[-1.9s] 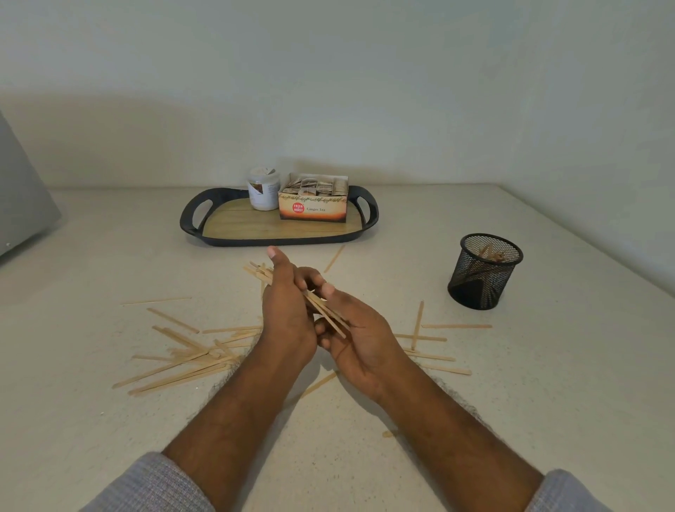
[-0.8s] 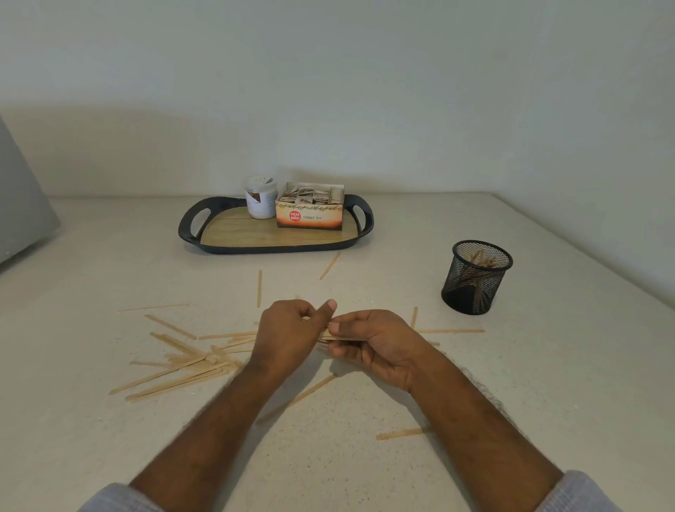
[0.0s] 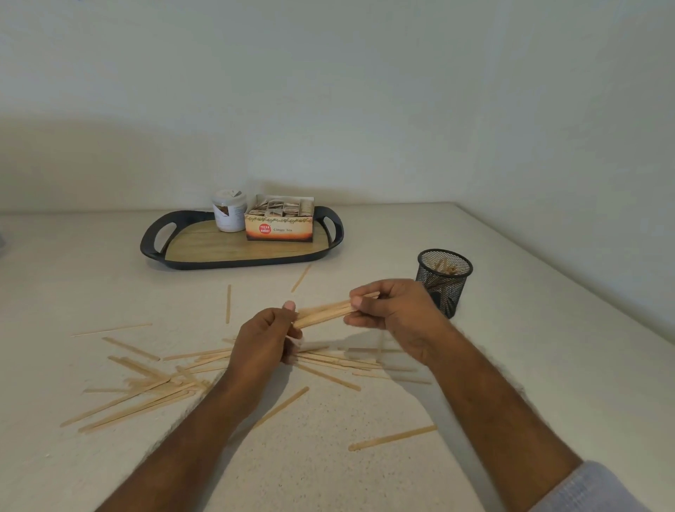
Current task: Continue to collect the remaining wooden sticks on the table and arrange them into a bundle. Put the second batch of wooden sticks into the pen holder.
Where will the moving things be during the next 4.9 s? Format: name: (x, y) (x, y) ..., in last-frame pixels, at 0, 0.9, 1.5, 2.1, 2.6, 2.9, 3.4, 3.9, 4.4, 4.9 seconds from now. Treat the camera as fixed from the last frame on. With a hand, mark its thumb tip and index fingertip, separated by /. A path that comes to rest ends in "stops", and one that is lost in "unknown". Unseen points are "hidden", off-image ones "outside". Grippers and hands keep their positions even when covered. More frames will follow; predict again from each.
bundle of wooden sticks: (331, 311) (442, 267) hidden hidden hidden hidden hidden hidden hidden hidden
bundle of wooden sticks: (169, 383) (169, 383) (169, 383) (169, 383) (252, 358) (246, 364) (251, 366) (238, 374) (279, 384) (283, 371)
left hand: (291, 303)/(301, 321) (314, 345)/(309, 334) (314, 342)/(306, 327) (187, 339)/(168, 321) (233, 352)/(218, 316) (241, 359)/(233, 320) (167, 324)/(135, 303) (196, 331)/(190, 301) (265, 424)/(267, 345) (270, 368)/(280, 347)
right hand: (354, 304)/(350, 298) (453, 249)/(446, 247) (408, 246)/(433, 255) (340, 323)/(361, 290) (288, 350)/(333, 309) (237, 343)/(256, 310) (256, 292)/(295, 288) (199, 352)/(219, 335) (288, 373)/(282, 337) (280, 382)/(277, 362)

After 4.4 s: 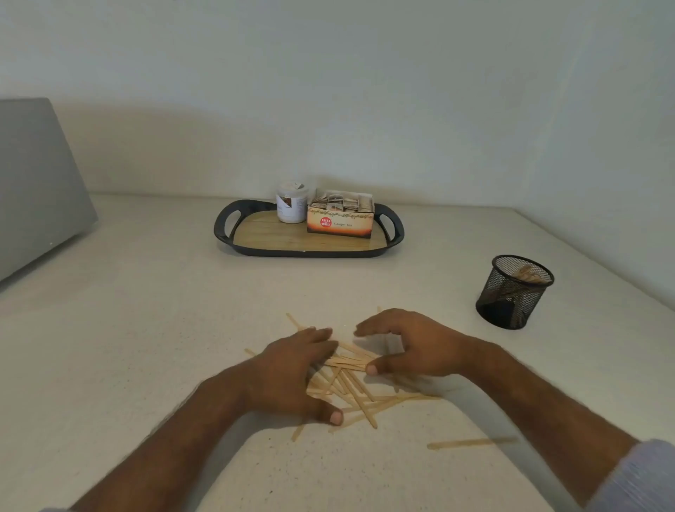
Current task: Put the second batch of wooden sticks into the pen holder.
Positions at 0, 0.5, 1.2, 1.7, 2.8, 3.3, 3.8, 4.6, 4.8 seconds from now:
bundle of wooden sticks: (343, 375) (346, 363) (365, 318) (370, 318) (410, 282) (415, 287) (412, 288) (389, 284) (372, 277)
left hand: (343, 412)/(338, 336) (344, 358)/(352, 339) (284, 385)/(298, 329) (320, 368)/(331, 359) (363, 311)/(365, 317) (387, 367)/(380, 333) (380, 346)/(364, 344) (405, 265)/(389, 283) (405, 264)/(399, 284)
right hand: (364, 365)/(354, 329) (355, 373)/(349, 353) (390, 327)/(386, 333) (390, 329)/(381, 330) (430, 298)/(419, 291) (431, 302)/(421, 295) (427, 302)/(416, 293) (404, 286)/(399, 271) (388, 291)/(379, 274)

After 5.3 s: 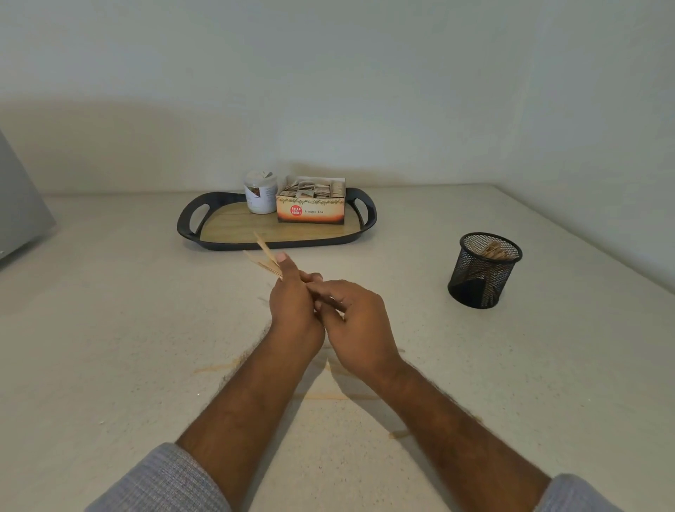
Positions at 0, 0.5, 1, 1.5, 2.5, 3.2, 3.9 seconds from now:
bundle of wooden sticks: (295, 281) (292, 290) (333, 287) (319, 285) (349, 315) (360, 308) (406, 280)
left hand: (285, 254)/(309, 275) (254, 239)/(280, 263) (350, 235)/(349, 248) (302, 228)/(319, 270) (353, 278)/(354, 307) (356, 283)/(360, 315) (330, 285)/(343, 299)
right hand: (322, 297)/(307, 277) (348, 274)/(340, 279) (363, 282)/(331, 289) (330, 285)/(318, 285) (355, 312)/(352, 306) (367, 300)/(365, 295) (423, 273)/(416, 267)

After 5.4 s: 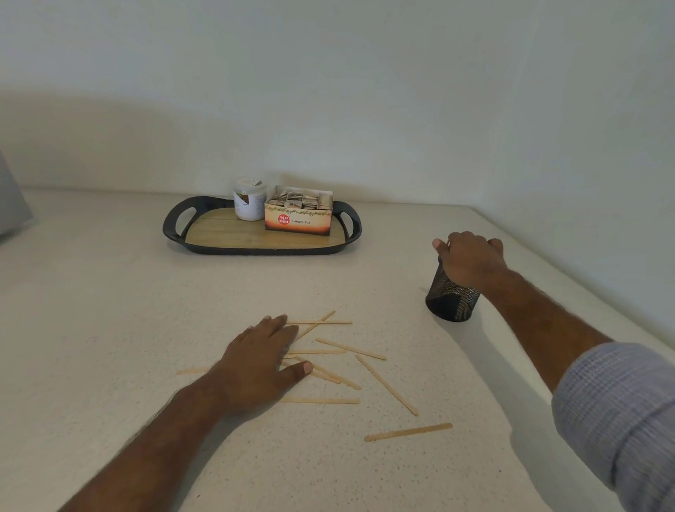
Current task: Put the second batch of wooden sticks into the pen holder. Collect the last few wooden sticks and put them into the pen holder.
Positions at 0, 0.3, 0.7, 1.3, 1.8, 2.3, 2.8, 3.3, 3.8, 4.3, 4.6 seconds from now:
small bundle of wooden sticks: (322, 367) (322, 367) (322, 367) (311, 361) (312, 367) (324, 366) (304, 375) (317, 368) (315, 362) (317, 353) (320, 346)
left hand: (307, 360)/(297, 321) (308, 360)/(297, 320) (308, 359)/(298, 319) (293, 347)/(318, 319) (288, 347)/(293, 321) (307, 319)/(315, 306) (270, 407)/(284, 353) (301, 362)/(305, 353) (300, 366)/(303, 357) (287, 351)/(291, 349) (282, 344)/(290, 345)
right hand: (438, 239)/(454, 252) (425, 243)/(455, 259) (445, 237)/(459, 240) (322, 339)/(317, 329) (363, 347)/(359, 323) (379, 417)/(357, 372) (387, 440)/(359, 363) (324, 394)/(323, 333) (332, 358)/(332, 348) (348, 344)/(350, 348) (364, 332)/(359, 338)

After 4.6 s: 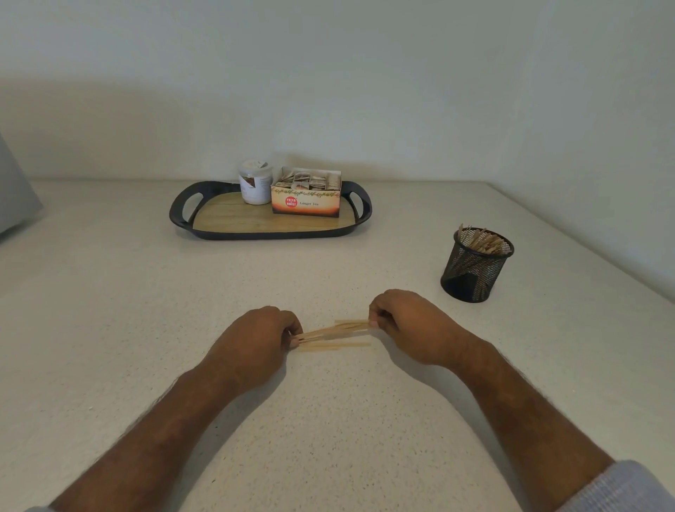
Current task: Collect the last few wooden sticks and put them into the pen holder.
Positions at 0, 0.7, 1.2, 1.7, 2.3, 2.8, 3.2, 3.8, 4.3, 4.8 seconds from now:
small bundle of wooden sticks: (331, 330) (288, 281) (286, 303) (221, 291) (226, 293) (227, 295) (236, 301) (253, 305) stops
left hand: (293, 328)/(301, 329) (276, 296)/(292, 299) (291, 275)/(316, 302) (220, 253)/(247, 277) (227, 256)/(251, 281) (224, 259)/(250, 282) (236, 257)/(252, 289) (242, 260)/(271, 296) (236, 261)/(258, 298) (264, 255)/(273, 275)
right hand: (377, 315)/(372, 321) (376, 282)/(368, 288) (296, 312)/(286, 314) (325, 333)/(327, 301) (329, 339)/(342, 342) (331, 338)/(345, 344) (337, 316)/(343, 327) (313, 321)/(313, 298) (343, 332)/(345, 337) (304, 313)/(303, 321)

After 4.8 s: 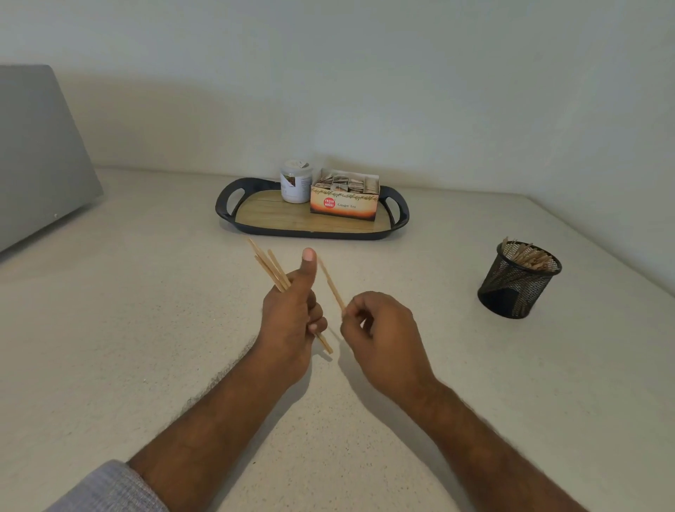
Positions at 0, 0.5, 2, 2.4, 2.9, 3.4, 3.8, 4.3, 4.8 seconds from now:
small bundle of wooden sticks: (293, 299) (282, 290) (337, 324) (351, 316) (357, 298) (416, 283) (528, 225) (558, 242) (521, 256)
left hand: (315, 252)/(317, 273) (273, 245)/(296, 286) (335, 271)/(350, 281) (354, 292)/(352, 317) (349, 286)/(345, 306) (335, 298)/(315, 271) (342, 319)/(313, 281) stops
right hand: (345, 312)/(344, 319) (355, 288)/(343, 301) (348, 323)/(342, 315) (358, 312)/(354, 305) (377, 290)/(369, 281) (430, 275)/(427, 267) (544, 219)/(543, 212) (579, 225)/(574, 222) (529, 238)/(516, 247)

